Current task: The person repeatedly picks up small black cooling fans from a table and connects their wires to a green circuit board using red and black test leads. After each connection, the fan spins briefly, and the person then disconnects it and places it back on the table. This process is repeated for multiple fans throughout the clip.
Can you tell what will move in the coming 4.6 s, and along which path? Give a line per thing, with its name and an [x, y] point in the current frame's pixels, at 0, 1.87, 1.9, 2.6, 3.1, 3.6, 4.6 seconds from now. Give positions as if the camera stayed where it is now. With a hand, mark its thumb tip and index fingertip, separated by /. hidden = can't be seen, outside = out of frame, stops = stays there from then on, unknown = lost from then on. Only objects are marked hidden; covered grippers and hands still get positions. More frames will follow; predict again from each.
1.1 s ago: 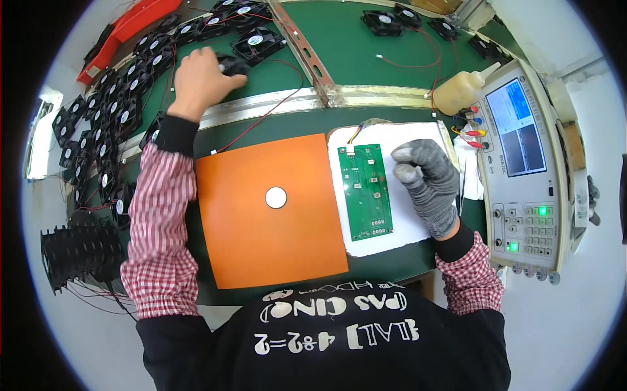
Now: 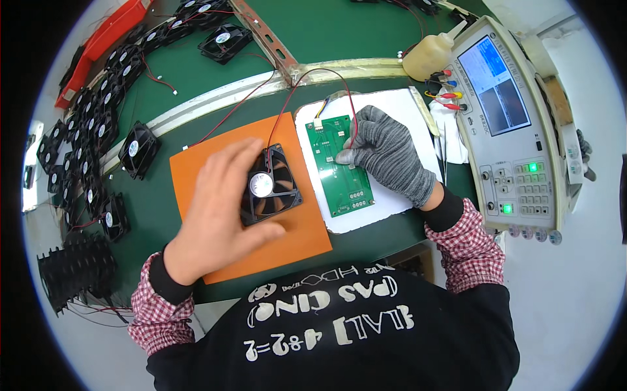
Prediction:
black cooling fan: [269, 184] outside outside outside outside hidden hidden
black cooling fan: [225, 42] [203, 175] [223, 186] [266, 192] [206, 319] outside outside
black cooling fan: [139, 150] [139, 150] [139, 150] [139, 150] [139, 150] [145, 150] [253, 187]
left hand: [265, 217]/[258, 148] [148, 128]/[162, 130] [182, 141]/[195, 142] [276, 219]/[266, 149] [203, 285]/[166, 264] [166, 156]/[141, 111] [231, 179]/[256, 150]
right hand: [342, 159]/[349, 144] [360, 158]/[358, 151] [356, 153]/[355, 146] [350, 154]/[344, 151] [347, 157]/[345, 148] [370, 130]/[372, 116] [353, 146]/[352, 137]

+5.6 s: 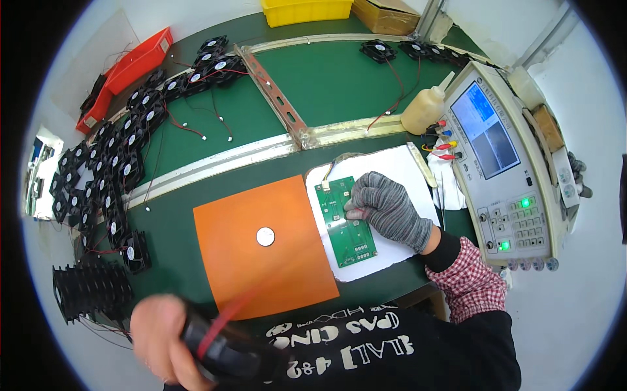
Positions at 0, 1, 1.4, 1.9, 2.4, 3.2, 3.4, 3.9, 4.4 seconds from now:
black cooling fan: [223, 352] [394, 55] stops
black cooling fan: hidden [273, 219] [167, 189] [291, 243] [294, 340] [330, 82] [352, 57] stops
black cooling fan: hidden [194, 135] [194, 135] [194, 135] [194, 135] [224, 119] [230, 115] [161, 174] [278, 238]
left hand: [246, 320]/[180, 335] [272, 245]/[275, 176] [196, 214]/[153, 157] [298, 276]/[296, 208] [285, 355]/[292, 296] [303, 123]/[270, 67] [242, 124]/[231, 117] [178, 227]/[178, 219] [289, 264]/[276, 211]
right hand: [350, 217]/[352, 207] [334, 243]/[316, 213] [369, 203]/[361, 193] [347, 218]/[353, 205] [348, 221]/[356, 210] [354, 211]/[360, 201] [355, 206]/[363, 187] [367, 207]/[358, 195] [350, 217]/[354, 206]

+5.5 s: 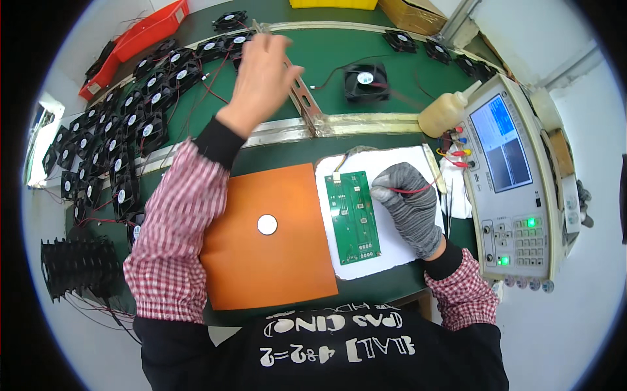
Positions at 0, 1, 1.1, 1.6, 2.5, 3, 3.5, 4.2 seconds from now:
black cooling fan: [366, 82] [415, 71] [415, 71] [415, 71] [415, 71] [415, 71] hidden hidden
black cooling fan: [243, 57] [292, 253] [299, 259] [302, 249] [365, 149] [441, 83] stops
black cooling fan: hidden [256, 114] [256, 114] [256, 114] [308, 164] [354, 210] [275, 225] [285, 379]
left hand: [290, 71]/[287, 45] [247, 257]/[250, 255] [259, 251]/[262, 246] [303, 270]/[299, 205] [330, 188]/[328, 58] [315, 205]/[357, 136] [277, 227]/[255, 192] [274, 367]/[294, 325]
right hand: [370, 196]/[374, 186] [377, 205]/[374, 196] [371, 205]/[369, 198] [365, 205]/[364, 197] [367, 211]/[364, 204] [359, 247]/[387, 164] [371, 205]/[370, 199] [361, 216]/[361, 205]

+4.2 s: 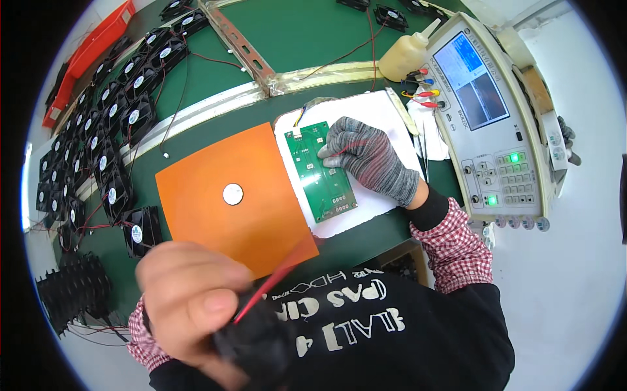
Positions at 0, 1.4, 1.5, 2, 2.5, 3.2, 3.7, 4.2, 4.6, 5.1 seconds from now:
black cooling fan: [255, 342] [324, 3] [324, 3] [324, 3] [324, 3] hidden hidden hidden hidden hidden
black cooling fan: hidden [208, 53] [51, 115] [259, 179] [268, 181] [255, 211] [131, 263] [125, 246] [120, 248] [120, 248]
black cooling fan: [142, 231] [142, 231] [142, 231] [142, 231] [142, 231] [142, 231] [142, 231] [142, 231] [149, 213] [160, 120]
left hand: [240, 328]/[247, 273] [175, 164]/[148, 139] [77, 112]/[70, 92] [256, 206]/[243, 148] [267, 218]/[252, 136] [234, 225]/[240, 185] [111, 269]/[103, 241] [132, 254]/[117, 230] [161, 241]/[150, 240] [159, 164]/[159, 153]
right hand: [329, 167]/[328, 156] [338, 277]/[321, 276] [352, 269]/[342, 266] [339, 149]/[329, 138] [337, 154]/[328, 147] [355, 138]/[354, 132] [320, 266]/[310, 258] [319, 255]/[302, 239] [326, 225]/[312, 205] [372, 140]/[361, 130]

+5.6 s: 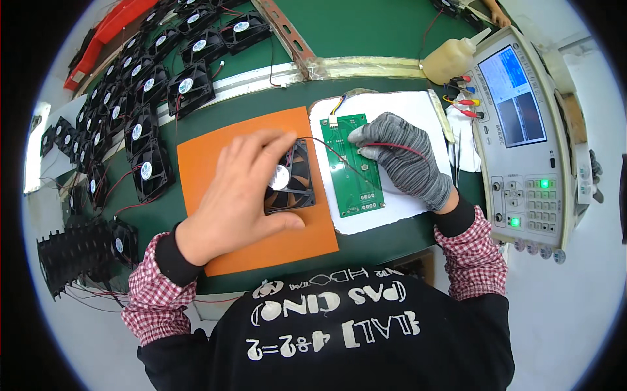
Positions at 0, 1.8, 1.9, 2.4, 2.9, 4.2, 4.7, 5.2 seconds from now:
black cooling fan: [287, 178] outside outside outside outside outside outside hidden
black cooling fan: [245, 31] [139, 112] [173, 128] [272, 179] [158, 314] outside stops
black cooling fan: [203, 47] [203, 47] [203, 47] [203, 47] [203, 47] [200, 159] [272, 180] [205, 341]
left hand: [292, 214]/[289, 135] [165, 166]/[193, 135] [178, 156]/[199, 123] [277, 207]/[270, 133] [114, 300]/[220, 326] [185, 176]/[208, 153] [252, 191]/[257, 136] [250, 371]/[261, 287]
right hand: [365, 153]/[356, 141] [388, 155]/[374, 144] [381, 148]/[372, 139] [359, 160]/[360, 147] [358, 162]/[364, 151] [382, 167]/[368, 152] [363, 155]/[363, 146] [358, 163]/[360, 153]

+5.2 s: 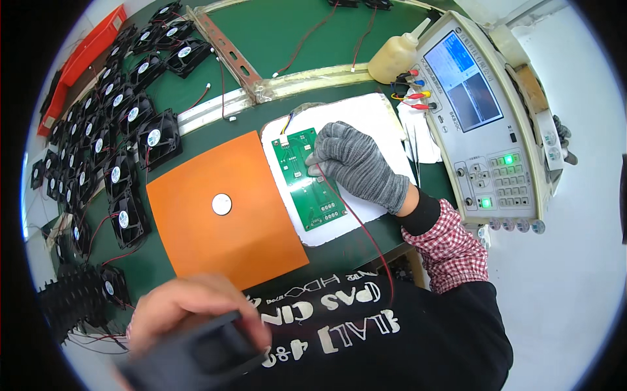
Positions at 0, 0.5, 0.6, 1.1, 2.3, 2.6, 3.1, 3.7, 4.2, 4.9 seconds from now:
black cooling fan: [196, 357] [286, 41] [279, 46] outside outside outside outside outside hidden hidden
black cooling fan: [159, 138] [153, 139] [152, 139] [297, 274] [218, 378] [165, 361] [318, 31] [336, 7] stops
black cooling fan: [188, 56] [188, 56] [188, 56] [188, 56] [188, 56] [188, 56] [194, 111] [239, 250] [241, 203] [247, 209]
left hand: [228, 371]/[223, 294] [208, 124]/[167, 85] [185, 135]/[163, 126] [247, 292]/[247, 290] [168, 360]/[150, 326] [164, 321]/[177, 308] [243, 68]/[236, 2] [245, 259]/[236, 267] [236, 230]/[236, 218] [262, 237]/[244, 173]
right hand: [315, 174]/[315, 165] [324, 159]/[326, 148] [327, 153]/[330, 137] [330, 207]/[308, 198] [313, 174]/[310, 168] [315, 174]/[312, 167] [318, 167]/[317, 156] [320, 278]/[280, 191] [319, 167]/[318, 157] [317, 173]/[316, 160]

